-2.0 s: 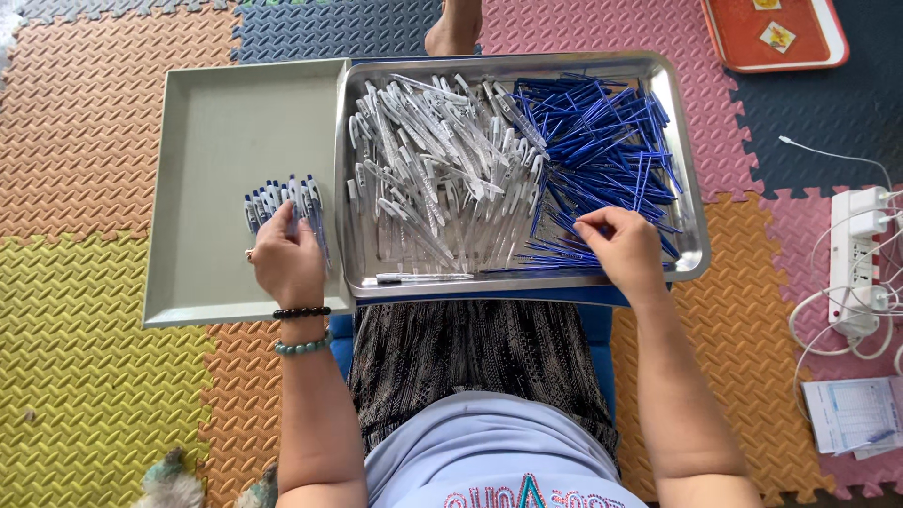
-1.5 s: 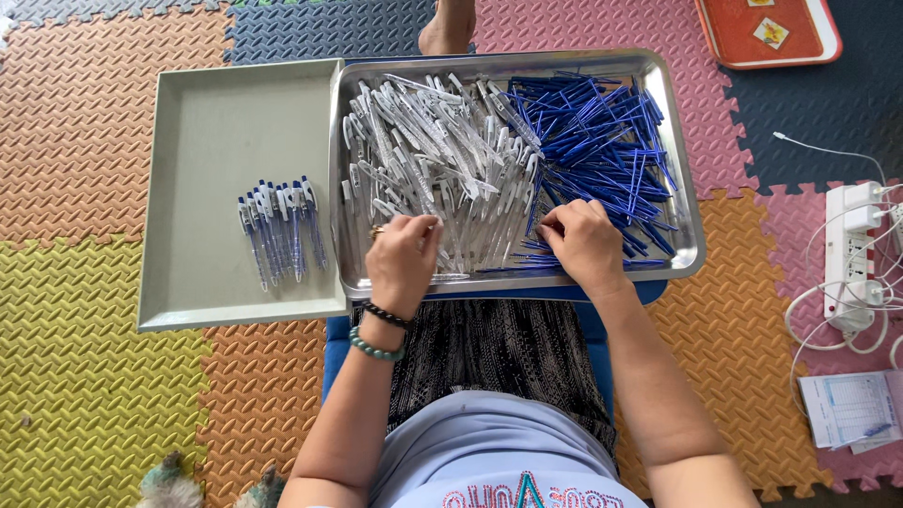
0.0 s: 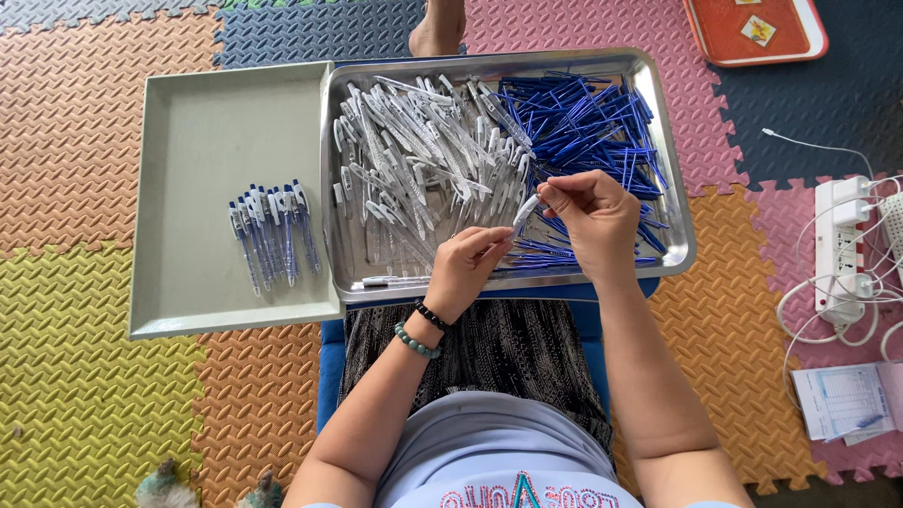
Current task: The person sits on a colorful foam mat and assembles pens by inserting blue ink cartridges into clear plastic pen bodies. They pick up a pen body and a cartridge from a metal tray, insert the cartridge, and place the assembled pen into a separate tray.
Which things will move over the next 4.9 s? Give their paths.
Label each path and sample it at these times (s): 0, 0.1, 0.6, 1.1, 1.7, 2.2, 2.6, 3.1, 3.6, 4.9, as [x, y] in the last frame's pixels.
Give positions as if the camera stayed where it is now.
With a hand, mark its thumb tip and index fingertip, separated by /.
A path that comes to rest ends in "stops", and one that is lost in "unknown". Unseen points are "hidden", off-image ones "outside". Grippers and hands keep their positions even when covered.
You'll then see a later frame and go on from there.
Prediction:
clear pen body with white clip: [518, 222] [518, 220] [511, 214] [498, 206] [519, 219] [522, 224] [522, 224] [515, 218] [510, 212] [519, 224]
blue ink cartridge: hidden hidden hidden [597, 223] [611, 174] [585, 167] [582, 169] [517, 220] hidden hidden
left hand: [509, 244]/[511, 232] [508, 245]/[511, 231] [505, 242]/[505, 229] [498, 236]/[494, 223] [506, 245]/[507, 232] [508, 248]/[511, 234] [509, 248]/[512, 234] [505, 243]/[505, 229] [501, 239]/[500, 226] [507, 246]/[508, 234]
right hand: [542, 188]/[550, 184] [538, 192]/[547, 188] [570, 207]/[572, 207] [582, 215]/[583, 216] [633, 154]/[659, 141] [598, 149]/[624, 131] [598, 150]/[624, 130] [549, 189]/[551, 189] [601, 241]/[597, 236] [581, 165]/[588, 163]

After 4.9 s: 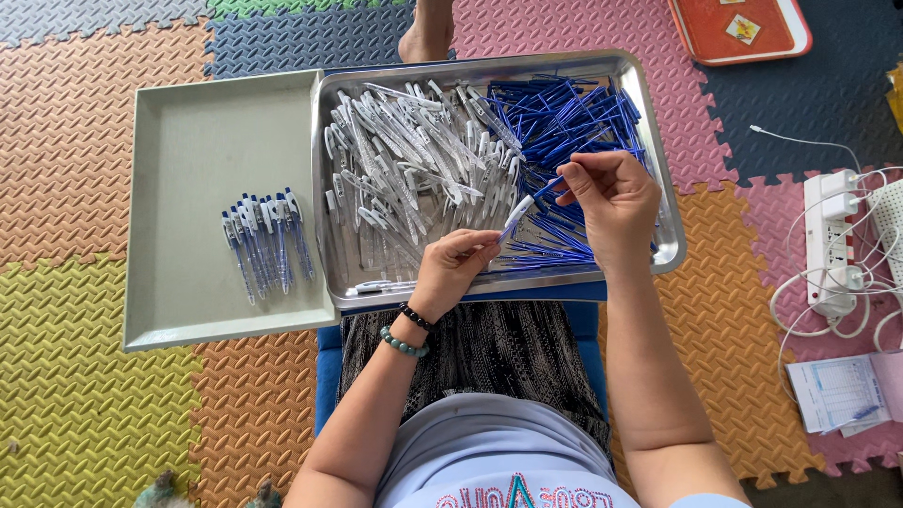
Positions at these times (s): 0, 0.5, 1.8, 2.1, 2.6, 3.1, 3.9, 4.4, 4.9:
right hand: [568, 165]/[575, 162] [553, 170]/[560, 167] [546, 175]/[540, 163] [545, 178]/[542, 167] [548, 180]/[552, 179] [549, 179]/[545, 173] [554, 176]/[552, 179] [560, 183]/[555, 174] [557, 184]/[551, 173]

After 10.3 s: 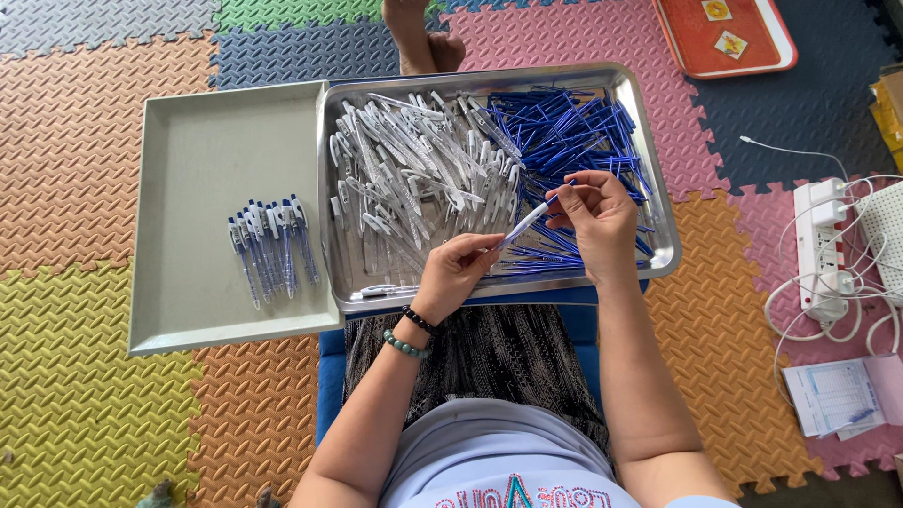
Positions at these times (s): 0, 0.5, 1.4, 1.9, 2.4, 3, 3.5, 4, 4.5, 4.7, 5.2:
clear pen body with white clip: [519, 229] [507, 223] [509, 214] [516, 221] [519, 224] [515, 219] [509, 210] stops
small blue pen plunger: [556, 198] [527, 186] [537, 189] [553, 200] [550, 202] [542, 190] [535, 178] [526, 172] hidden hidden hidden
left hand: [498, 253]/[500, 236] [496, 250]/[499, 233] [485, 240]/[490, 226] [487, 238]/[491, 226] [491, 245]/[494, 236] [498, 249]/[499, 235] [493, 242]/[492, 227] stops
right hand: [563, 185]/[567, 180] [533, 172]/[530, 159] [539, 177]/[541, 178] [553, 194]/[553, 197] [557, 197]/[554, 192] [544, 178]/[553, 166] [537, 170]/[545, 160] [526, 170]/[532, 158] [527, 172]/[524, 171] [529, 178]/[527, 178] [527, 177]/[532, 187]

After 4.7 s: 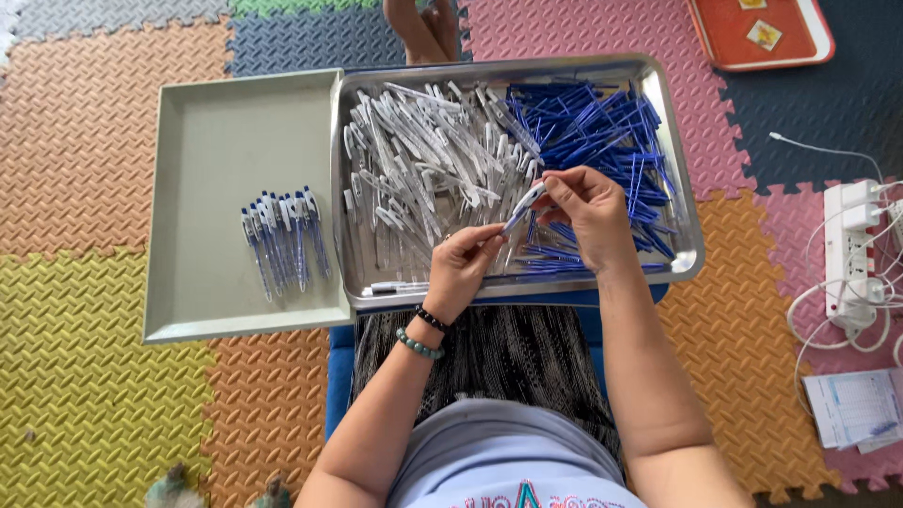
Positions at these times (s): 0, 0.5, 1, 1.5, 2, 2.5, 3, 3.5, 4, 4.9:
clear pen body with white clip: [519, 210] [520, 212] [524, 212] [494, 200] [494, 194] [489, 202] [471, 213] [446, 209] [284, 219] [293, 235]
left hand: [500, 238]/[504, 227] [501, 239]/[504, 227] [504, 239]/[507, 225] [495, 233]/[490, 217] [492, 230]/[483, 211] [492, 236]/[482, 214] [487, 234]/[481, 209] [449, 228]/[447, 208] [292, 234]/[275, 222] [470, 177]/[452, 149]
right hand: [548, 177]/[545, 177] [546, 175]/[550, 186] [555, 179]/[551, 171] [555, 233]/[564, 229] [529, 234]/[547, 205] [542, 219]/[537, 210] [534, 224]/[541, 222] [536, 222]/[546, 224] [538, 218]/[543, 218] [549, 215]/[547, 201]

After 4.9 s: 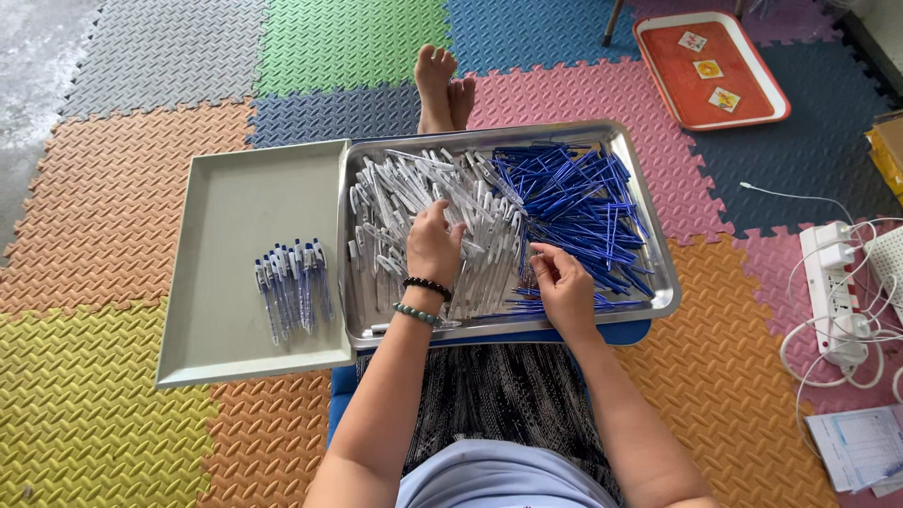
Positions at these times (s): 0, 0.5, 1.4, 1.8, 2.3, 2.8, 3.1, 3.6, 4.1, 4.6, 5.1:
clear pen body with white clip: [449, 214] [494, 251] [500, 251] [505, 252] [505, 254] [508, 256] [508, 254] [509, 255] [484, 242] stops
left hand: [463, 227]/[446, 204] [484, 265]/[492, 248] [494, 271]/[497, 251] [494, 274]/[497, 253] [496, 273]/[500, 252] [503, 279]/[501, 254] [499, 276]/[500, 261] [499, 276]/[500, 262] [491, 269]/[490, 255] stops
right hand: [534, 260]/[533, 247] [560, 225]/[565, 221] [523, 216]/[529, 207] [516, 220]/[520, 209] [511, 225]/[518, 215] [517, 230]/[523, 223] [521, 231]/[524, 224] [522, 230]/[523, 232] [611, 231]/[615, 221] [613, 256]/[618, 254] [623, 247]/[631, 252]

